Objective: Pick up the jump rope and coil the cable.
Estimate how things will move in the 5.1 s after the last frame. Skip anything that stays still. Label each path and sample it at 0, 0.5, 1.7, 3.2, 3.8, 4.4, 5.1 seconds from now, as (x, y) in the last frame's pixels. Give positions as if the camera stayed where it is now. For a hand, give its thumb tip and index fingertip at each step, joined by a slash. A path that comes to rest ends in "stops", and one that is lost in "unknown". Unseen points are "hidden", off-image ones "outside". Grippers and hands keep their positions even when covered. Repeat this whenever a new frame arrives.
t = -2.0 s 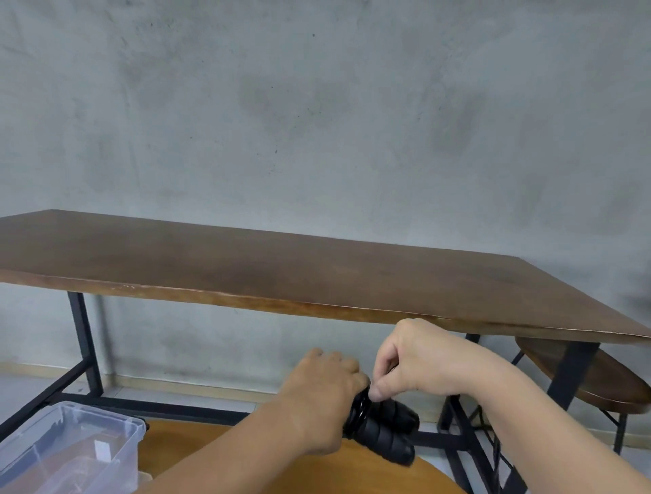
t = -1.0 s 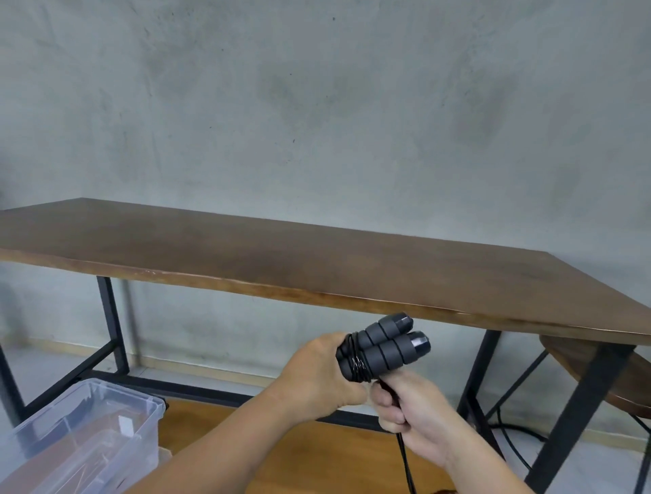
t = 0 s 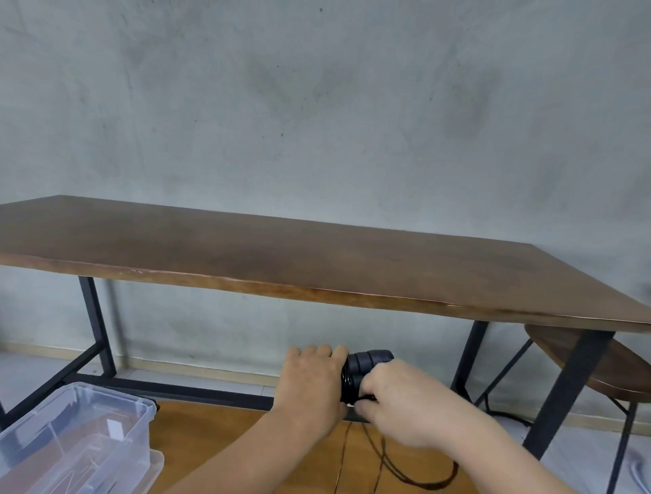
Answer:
black jump rope: (352, 377) (376, 408) (361, 337) (378, 387) (366, 354) (357, 346) (349, 363)
left hand: (346, 385)/(342, 349) (363, 405)/(380, 381) (369, 366)/(366, 329) (356, 406)/(399, 360) (349, 396)/(387, 352) (351, 385)/(368, 327) (331, 366)/(347, 320)
right hand: (354, 400)/(368, 416) (373, 395)/(382, 383) (373, 355)/(359, 374) (381, 362)/(394, 358) (381, 333)/(389, 336) (377, 351)/(368, 365) (360, 392)/(368, 411)

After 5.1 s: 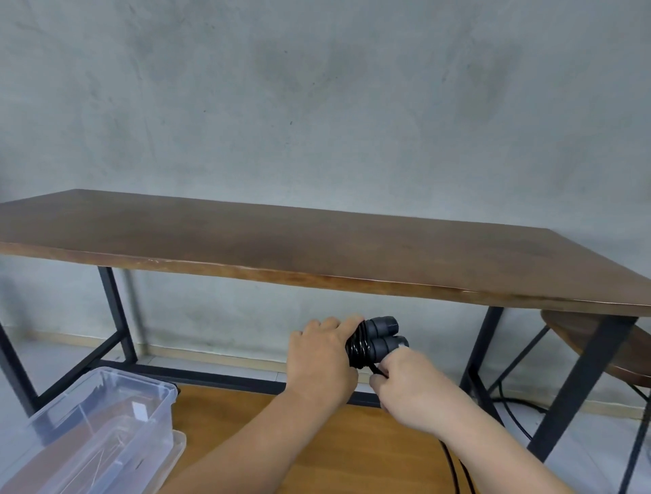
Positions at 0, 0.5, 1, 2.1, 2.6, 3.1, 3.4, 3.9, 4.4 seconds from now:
black jump rope: (364, 346) (372, 364) (384, 385) (374, 339) (367, 339) (368, 362) (372, 373) (382, 396) (376, 359)
left hand: (346, 350)/(362, 305) (353, 365)/(380, 325) (367, 392)/(405, 347) (368, 380)/(391, 324) (352, 357)/(370, 307) (345, 365)/(372, 323) (353, 378)/(386, 338) (361, 412)/(413, 366) (354, 400)/(396, 341)
right hand: (376, 375)/(384, 393) (384, 369)/(395, 384) (395, 375)/(407, 367) (397, 334)/(380, 347) (380, 358)/(375, 381) (388, 384)/(401, 396) (378, 382)/(395, 384) (395, 372)/(407, 362) (388, 328)/(404, 339)

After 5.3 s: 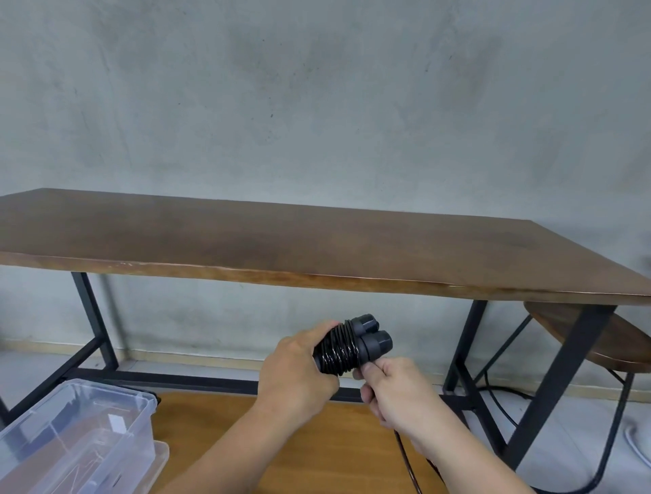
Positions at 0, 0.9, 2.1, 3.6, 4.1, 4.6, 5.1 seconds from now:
black jump rope: (342, 348) (349, 383) (358, 346) (339, 383) (342, 388) (343, 395) (346, 389)
left hand: (330, 374)/(343, 317) (326, 394)/(364, 345) (356, 401)/(376, 337) (360, 369)/(363, 361) (364, 374)/(372, 367) (367, 379)/(375, 367) (373, 373)/(373, 357)
right hand: (366, 361)/(353, 382) (380, 373)/(387, 386) (387, 327)/(365, 329) (400, 332)/(393, 321) (390, 334)/(395, 319) (382, 361)/(375, 331) (382, 354)/(386, 328)

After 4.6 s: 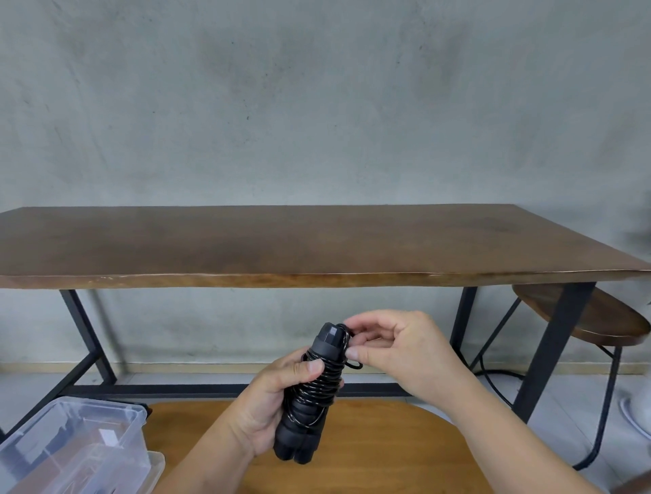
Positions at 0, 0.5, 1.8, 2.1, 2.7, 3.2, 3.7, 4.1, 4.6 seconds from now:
black jump rope: (312, 391) (315, 385) (305, 376) (306, 378) (309, 376) (307, 375) (319, 365) (327, 390) (339, 472)
left hand: (331, 374)/(345, 362) (336, 367)/(345, 352) (323, 356)/(335, 344) (327, 359)/(336, 341) (332, 360)/(334, 334) (317, 345)/(330, 345) (345, 347)/(323, 322) (321, 353)/(328, 343) (323, 441)/(328, 430)
right hand: (351, 355)/(342, 326) (350, 348)/(353, 322) (348, 333)/(332, 308) (339, 327)/(331, 315) (345, 319)/(339, 329) (356, 350)/(351, 336) (353, 351)/(344, 333) (328, 365)/(336, 335) (349, 454)/(349, 431)

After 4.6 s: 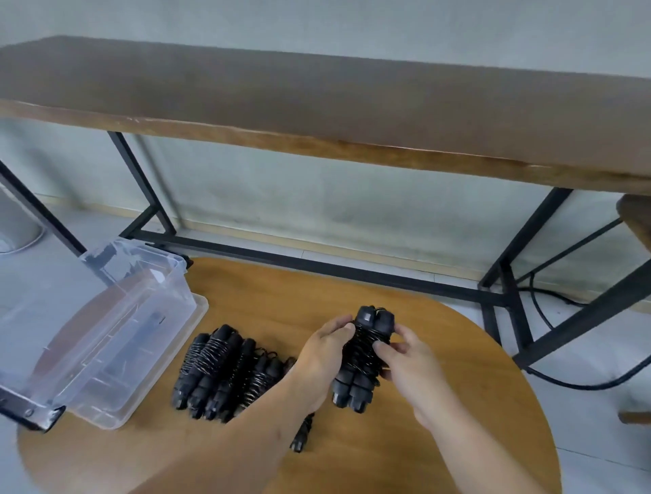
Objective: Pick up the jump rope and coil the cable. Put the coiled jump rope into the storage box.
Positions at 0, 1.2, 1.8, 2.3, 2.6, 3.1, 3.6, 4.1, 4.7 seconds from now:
black jump rope: (362, 356) (306, 376) (93, 335) (75, 297) (100, 283) (148, 303) (161, 306) (142, 294) (142, 296)
left hand: (350, 327)/(356, 317) (291, 340)/(285, 330) (29, 324)/(35, 303) (18, 285)/(26, 272) (55, 286)/(67, 277) (112, 303)/(128, 297) (127, 309)/(137, 299) (119, 293)/(132, 284) (184, 345)/(191, 350)
right hand: (375, 344)/(380, 323) (309, 349)/(311, 331) (70, 332)/(98, 331) (71, 302)/(75, 286) (94, 273)/(97, 266) (147, 300)/(152, 296) (167, 303)/(170, 303) (136, 286)/(141, 287) (226, 306)/(227, 308)

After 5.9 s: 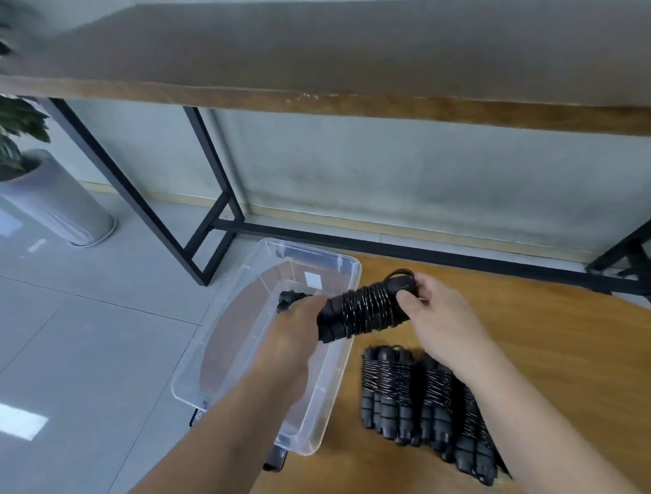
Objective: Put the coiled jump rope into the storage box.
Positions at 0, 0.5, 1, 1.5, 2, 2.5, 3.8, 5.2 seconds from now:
black jump rope: (364, 309) (296, 307) (301, 329) (300, 333) (299, 329) stops
black jump rope: (392, 392) (392, 392) (392, 392) (392, 392) (392, 392) (392, 392) (398, 394) (285, 340)
left hand: (323, 299)/(340, 312) (259, 299)/(269, 289) (280, 321)/(280, 312) (278, 342)/(275, 311) (278, 337)/(280, 305) (305, 289)/(315, 278) (392, 411)/(391, 415) unknown
right hand: (400, 287)/(398, 274) (303, 314)/(318, 302) (309, 330)/(329, 324) (311, 335)/(326, 331) (309, 335)/(327, 324) (323, 280)/(317, 268) (390, 348)/(384, 341) (300, 341)/(297, 339)

